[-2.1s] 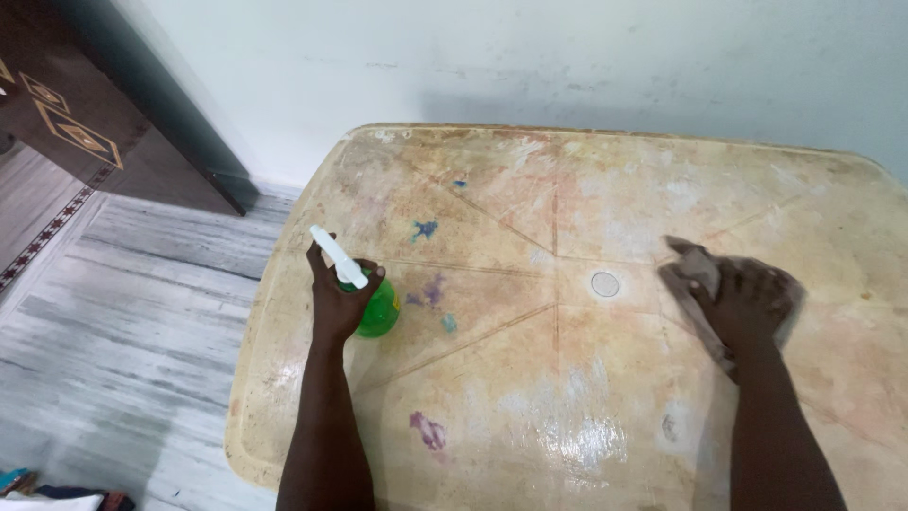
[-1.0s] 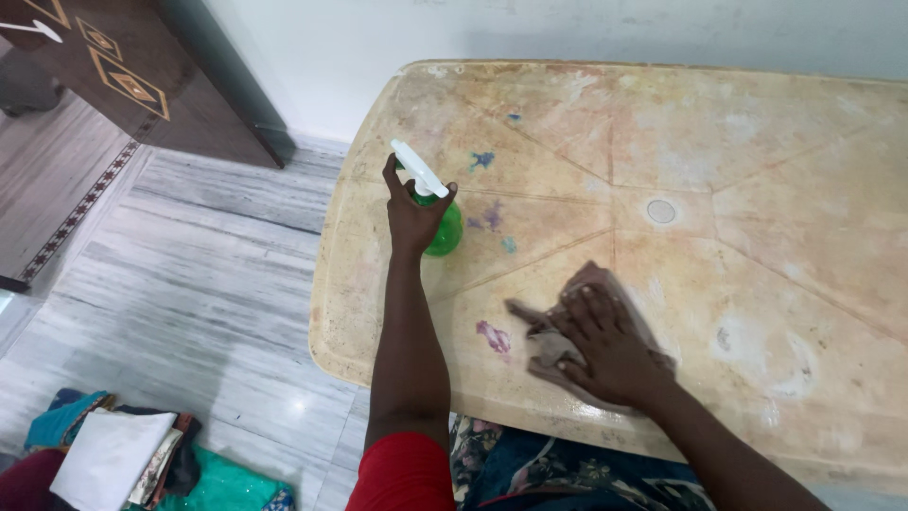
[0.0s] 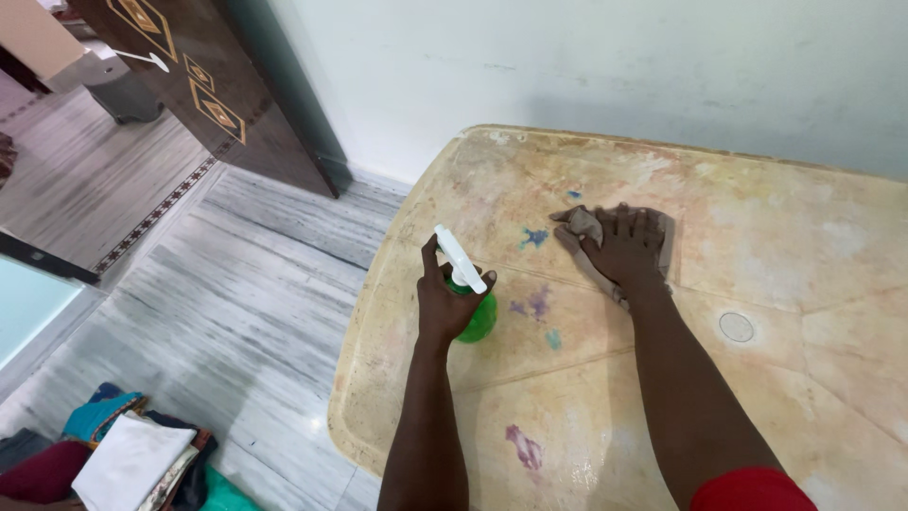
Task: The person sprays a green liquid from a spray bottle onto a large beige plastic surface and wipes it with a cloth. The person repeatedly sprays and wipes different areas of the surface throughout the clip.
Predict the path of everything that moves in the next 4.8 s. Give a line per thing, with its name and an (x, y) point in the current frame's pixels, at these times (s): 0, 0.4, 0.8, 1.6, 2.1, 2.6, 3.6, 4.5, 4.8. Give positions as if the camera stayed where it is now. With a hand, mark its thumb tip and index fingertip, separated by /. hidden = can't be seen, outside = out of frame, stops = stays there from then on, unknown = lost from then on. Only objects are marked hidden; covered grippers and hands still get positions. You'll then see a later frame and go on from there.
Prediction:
green spray bottle with white nozzle: (467, 294) (445, 289) (460, 303) (460, 300) (458, 306) (457, 302) (456, 304) (462, 302) (463, 301)
brown wiping cloth: (619, 248) (524, 311) (556, 467) outside (642, 501) outside (659, 400) outside outside
left hand: (491, 275)/(437, 233) (467, 264)/(405, 236) (483, 282)/(429, 244) (485, 286)/(435, 242) (480, 289)/(438, 247) (476, 288)/(439, 249) (477, 290)/(440, 248) (483, 290)/(443, 245) (485, 287)/(442, 242)
right hand: (583, 240)/(600, 208) (485, 327)/(484, 291) (512, 503)/(507, 445) outside outside/(598, 446) outside (603, 403)/(608, 364) outside outside

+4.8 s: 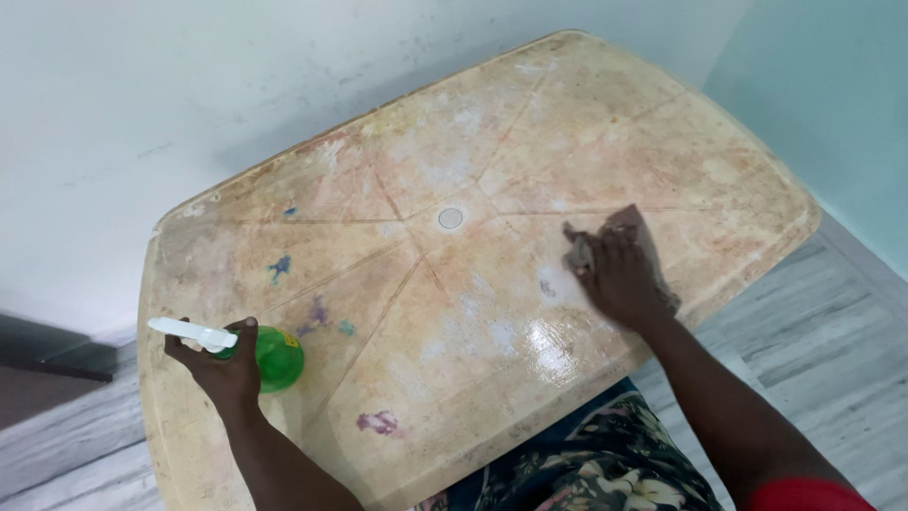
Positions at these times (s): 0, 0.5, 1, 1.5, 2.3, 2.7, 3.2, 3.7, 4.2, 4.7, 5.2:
green spray bottle with white nozzle: (245, 349) (247, 349) (249, 352) (278, 327) (425, 344) (524, 180) (557, 169) (558, 177) (566, 172) (572, 180) (563, 172)
brown wiping cloth: (619, 263) (481, 334) (509, 200) (564, 219) (483, 304) (474, 309) (397, 303) (247, 304) (498, 141) (363, 149) (203, 315)
left hand: (252, 323)/(180, 320) (255, 323)/(185, 320) (254, 324)/(189, 320) (288, 300)/(217, 300) (452, 369)/(393, 286) (462, 301)/(412, 270) (444, 305)/(413, 274) (270, 285)/(235, 278) (528, 149)/(515, 131) (390, 155)/(362, 130) (216, 303)/(181, 293)
right hand: (582, 270)/(594, 236) (457, 368)/(437, 328) (488, 201)/(486, 178) (536, 217)/(545, 189) (421, 369)/(397, 276) (513, 175)/(533, 126) (546, 165)/(566, 114) (536, 169)/(548, 126) (549, 168)/(556, 130) (548, 161)/(553, 143) (545, 161)/(558, 131)

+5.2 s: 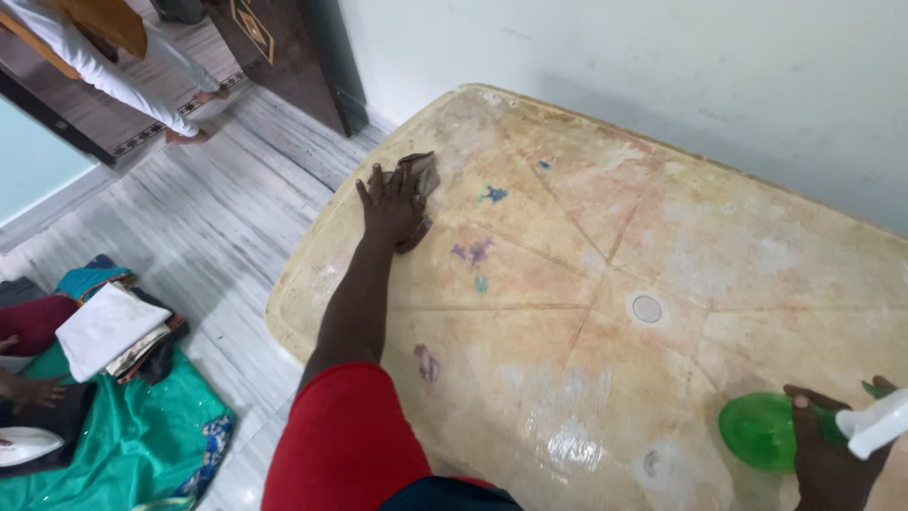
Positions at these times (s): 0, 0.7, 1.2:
green spray bottle with white nozzle: (804, 429) (783, 416) (790, 431)
brown wiping cloth: (406, 197) (593, 459) (352, 332)
left hand: (420, 197)/(412, 170) (613, 505)/(638, 458) (363, 340)/(375, 323)
right hand: (798, 396)/(856, 392) (800, 376)/(791, 372) (806, 394)/(801, 395)

